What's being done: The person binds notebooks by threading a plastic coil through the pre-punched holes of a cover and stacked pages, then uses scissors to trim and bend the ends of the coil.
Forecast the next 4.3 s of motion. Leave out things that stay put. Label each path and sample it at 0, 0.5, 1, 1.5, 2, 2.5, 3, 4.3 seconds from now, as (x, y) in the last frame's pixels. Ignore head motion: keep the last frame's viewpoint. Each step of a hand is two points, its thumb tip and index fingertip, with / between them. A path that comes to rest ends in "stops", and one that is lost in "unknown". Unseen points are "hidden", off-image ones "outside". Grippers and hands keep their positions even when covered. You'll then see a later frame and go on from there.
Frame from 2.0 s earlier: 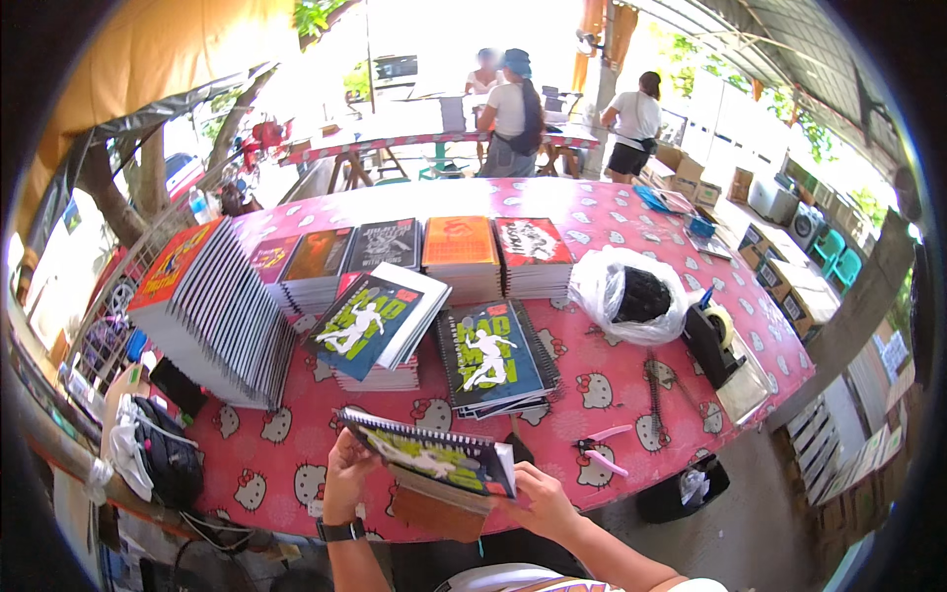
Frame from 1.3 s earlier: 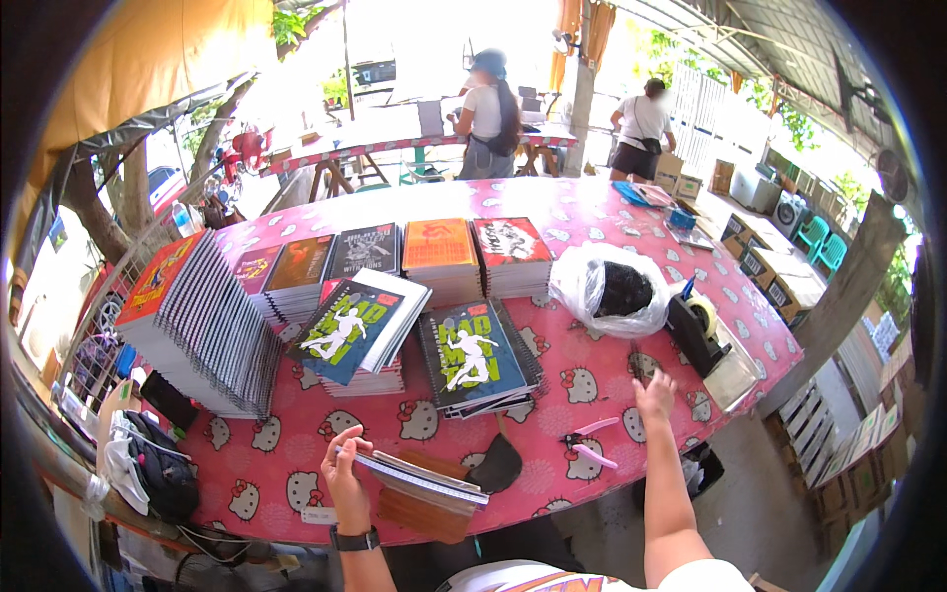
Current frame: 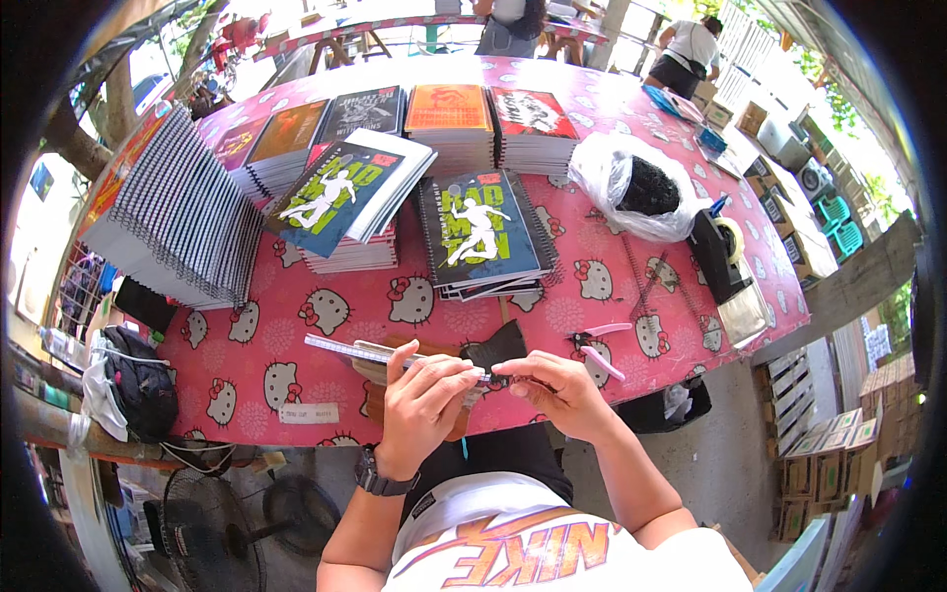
blue badminton-cover notebook: (388, 360) (386, 359) (385, 358) (392, 357) (386, 360) (388, 365) (404, 370) (410, 372)
black rubber pad: (500, 345) (500, 345) (500, 345) (500, 345) (498, 366) (510, 363) (522, 395) (456, 341)
black plastic spiral coil: (518, 383) (518, 387) (516, 394) (531, 401) (553, 433) (550, 423) (537, 421) (490, 393)
left hand: (462, 385)/(476, 373) (468, 388)/(477, 381) (470, 391)/(474, 388) (490, 406)/(488, 389) (485, 399)/(477, 390) (475, 400)/(471, 385) (451, 395)/(435, 380) (399, 375)/(368, 320)
right hand: (519, 383)/(502, 359) (514, 389)/(503, 379) (504, 401)/(490, 382) (508, 367)/(514, 324) (488, 390)/(499, 344) (532, 367)/(488, 349) (514, 397)/(487, 369) (450, 370)/(435, 348)

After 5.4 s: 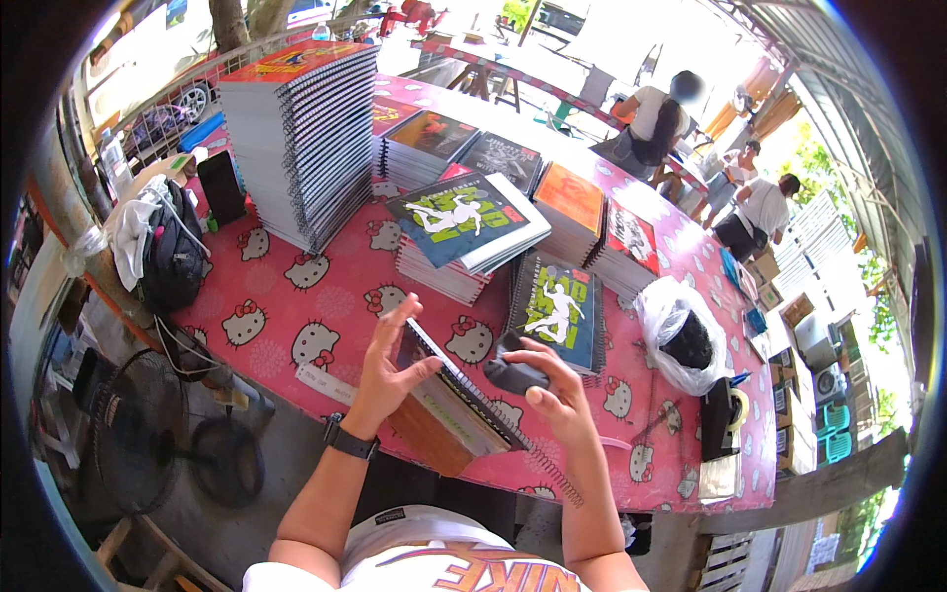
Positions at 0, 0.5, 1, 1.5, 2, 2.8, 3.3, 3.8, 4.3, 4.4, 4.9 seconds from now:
blue badminton-cover notebook: (459, 394) (459, 387) (452, 383) (463, 397) (465, 397) (466, 402) (469, 400) (517, 442) (530, 440) (533, 444) (532, 425)
black rubber pad: (516, 371) (519, 386) (502, 411) (506, 392) (497, 367) (480, 363) (465, 347) (559, 422) stops
black plastic spiral coil: (518, 435) (502, 425) (489, 391) (514, 427) (507, 423) (497, 416) (488, 402) (537, 438) (548, 435) (548, 435) (555, 414)
left hand: (437, 354)/(411, 295) (453, 354)/(427, 296) (454, 356)/(426, 296) (462, 378)/(417, 300) (440, 360)/(425, 313) (428, 349)/(428, 317) (429, 348)/(432, 320) (498, 406)/(516, 387) (525, 431)/(529, 421) (528, 431)/(527, 422) (529, 404)/(517, 384)
right hand: (519, 399)/(510, 355) (516, 417)/(540, 345) (505, 443)/(520, 365) (518, 409)/(501, 384) (521, 373)/(500, 367) (502, 366)/(478, 351) (482, 356)/(469, 347) (550, 440)/(568, 410) (529, 436)/(551, 421) (532, 435)/(550, 422) (538, 425)/(547, 404)

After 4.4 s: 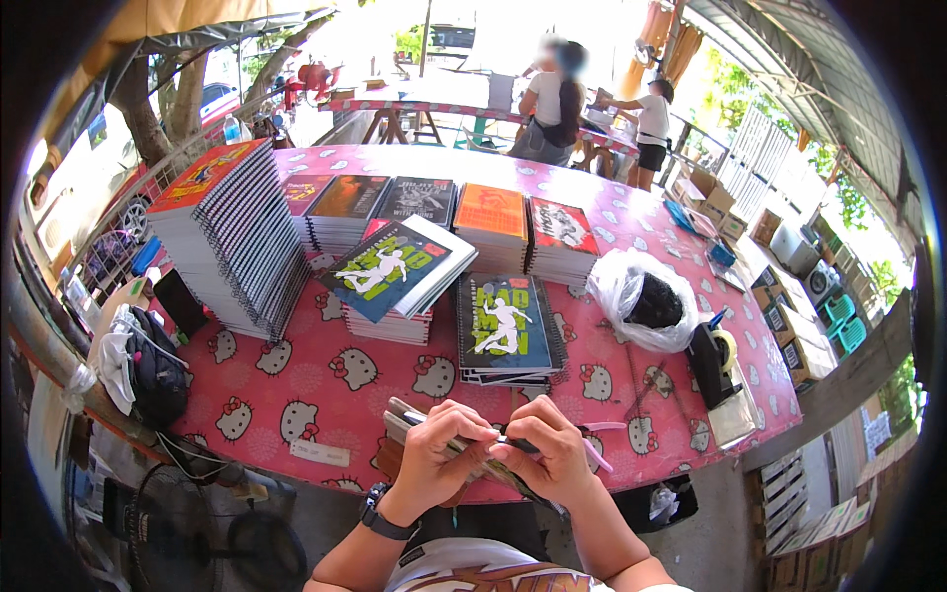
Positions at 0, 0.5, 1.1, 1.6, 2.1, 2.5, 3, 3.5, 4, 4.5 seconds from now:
blue badminton-cover notebook: (496, 454) (491, 438) (502, 314) (510, 320) stops
blue badminton-cover notebook: (385, 268) (385, 268) (385, 268) (377, 273) (463, 420) (465, 419) (432, 424) (436, 429) (418, 425) (421, 422)
black plastic spiral coil: (511, 443) (512, 421) (545, 321) (553, 332) stops
black plastic spiral coil: (642, 394) (642, 394) (642, 394) hidden hidden hidden (663, 369) (651, 380) (601, 466) (553, 460)
left hand: (493, 444)/(488, 437) (484, 420)/(468, 405) (354, 291)/(345, 297) (355, 294)/(344, 287) (389, 403)/(380, 375) (387, 405)/(382, 379) (376, 387)/(379, 383) (368, 378)/(363, 348) (512, 461)/(503, 436) (489, 456)/(500, 454)
right hand: (494, 447)/(507, 431) (502, 436)/(503, 415) (531, 340)/(555, 311) (602, 391)/(603, 377) (528, 453)/(529, 442) (508, 469)/(505, 462) (640, 380)/(647, 377) (650, 371)/(658, 366) (587, 426)/(585, 402) (534, 466)/(533, 450)

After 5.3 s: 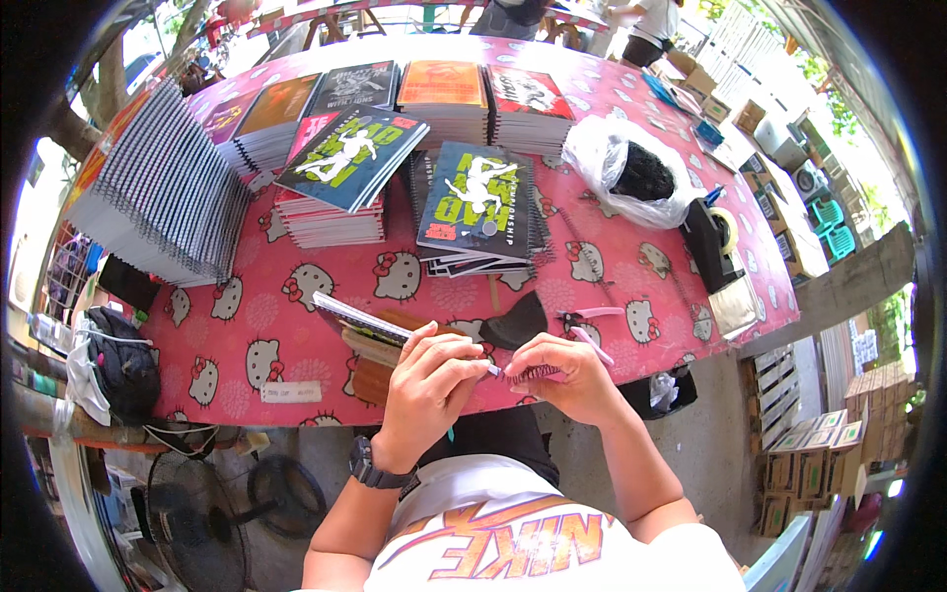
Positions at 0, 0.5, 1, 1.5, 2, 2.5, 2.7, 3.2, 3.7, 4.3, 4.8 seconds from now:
blue badminton-cover notebook: (392, 330) (387, 330) (391, 337) (384, 350) (387, 341) (385, 344) (383, 343) (394, 346) (416, 346) (419, 345) (436, 338)
black rubber pad: (516, 323) (508, 328) (527, 354) (496, 379) (502, 331) (500, 356) (478, 345) (472, 336) (461, 329) (462, 341) (441, 324)
black plastic spiral coil: (539, 373) (524, 385) (535, 393) (500, 411) (533, 409) (528, 412) (518, 400) (501, 389) (494, 381) (490, 370) (476, 354)
left hand: (480, 372)/(484, 367) (497, 379)/(495, 370) (494, 383)/(487, 365) (443, 380)/(433, 364) (442, 374)/(437, 360) (447, 381)/(439, 360) (427, 370)/(413, 350) (429, 368)/(419, 321) (430, 371)/(411, 301) (381, 328)/(330, 274) (367, 315)/(343, 273)
right hand: (520, 383)/(508, 368) (505, 355)/(521, 302) (569, 353)/(505, 343) (520, 384)/(477, 360) (509, 348)/(483, 323) (510, 379)/(476, 348) (476, 373)/(464, 347) (472, 359)/(461, 326) (467, 345)/(455, 322) (462, 350)/(441, 326) (464, 319)/(427, 308)

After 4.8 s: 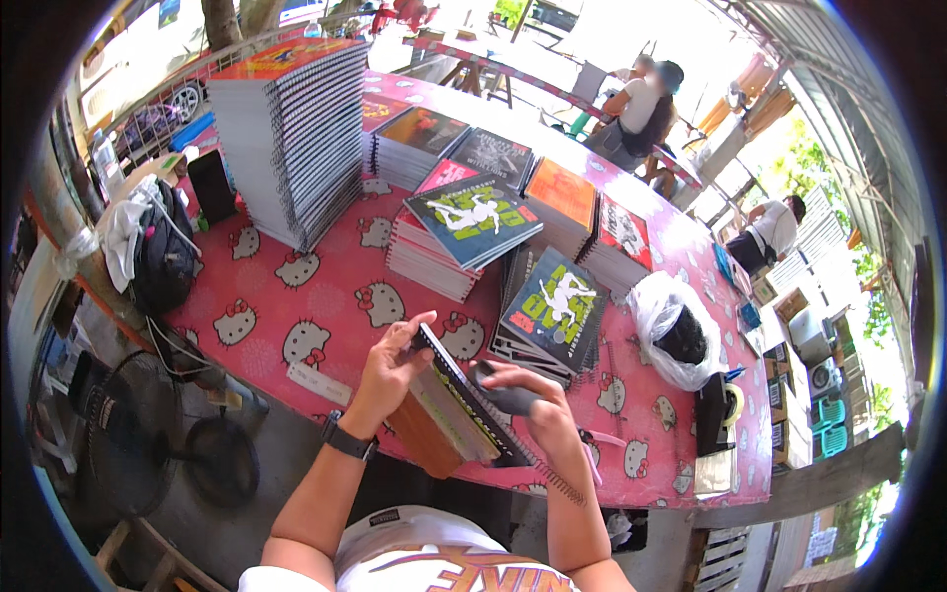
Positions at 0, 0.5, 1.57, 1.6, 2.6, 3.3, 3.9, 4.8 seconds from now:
blue badminton-cover notebook: (466, 403) (463, 404) (495, 426) (498, 426) (546, 445) (564, 309) stops
blue badminton-cover notebook: (472, 219) (472, 219) (472, 219) (472, 219) (472, 219) (472, 219) (475, 221) (513, 365)
black rubber pad: (505, 394) (473, 369) (533, 432) (531, 435) hidden (556, 430) stops
black plastic spiral coil: (511, 429) (492, 422) (519, 429) (522, 429) (575, 424) (527, 296) stops
black plastic spiral coil: (611, 373) (611, 373) (611, 373) (611, 373) (611, 373) (611, 373) (613, 406) (573, 448)
left hand: (434, 356)/(432, 312) (428, 350)/(434, 316) (455, 369)/(476, 346) (458, 370)/(480, 350) (524, 417)/(524, 404) (430, 373)/(410, 324) (433, 222)/(404, 213) (443, 312)/(437, 261)
right hand: (531, 398)/(499, 376) (485, 379)/(468, 359) (516, 441)/(534, 416) (516, 445)/(538, 421) (527, 429)/(540, 409) (506, 317)/(526, 292) (608, 403)/(619, 395) (566, 418)/(574, 410)

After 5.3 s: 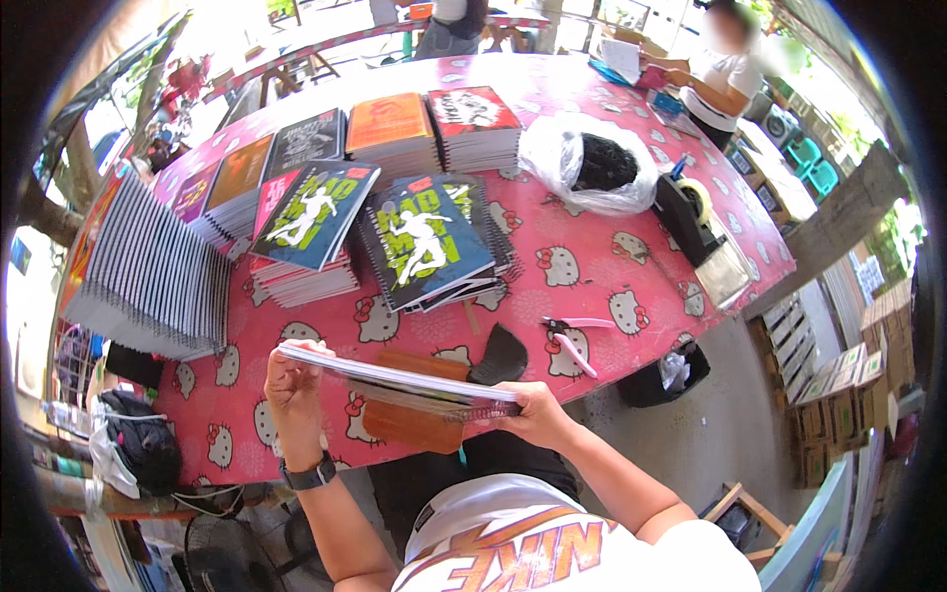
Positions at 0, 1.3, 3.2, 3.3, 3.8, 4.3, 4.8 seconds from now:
blue badminton-cover notebook: (400, 385) (392, 381) (365, 389) (362, 383) (364, 384) (362, 385) (367, 378)
black plastic spiral coil: (481, 413) (524, 392) (516, 405) (517, 400) (510, 405) (526, 411) (519, 406)
left hand: (318, 369)/(306, 351) (492, 397)/(483, 360) (490, 404)/(486, 388) (487, 403)/(483, 388) (485, 406)/(482, 390) (479, 412)/(478, 393) (487, 404)/(481, 390)
right hand: (487, 416)/(482, 398) (513, 403)/(505, 384) (499, 407)/(491, 384) (500, 408)/(494, 383) (495, 412)/(493, 390) (523, 357)/(521, 330) (507, 380)/(500, 337)

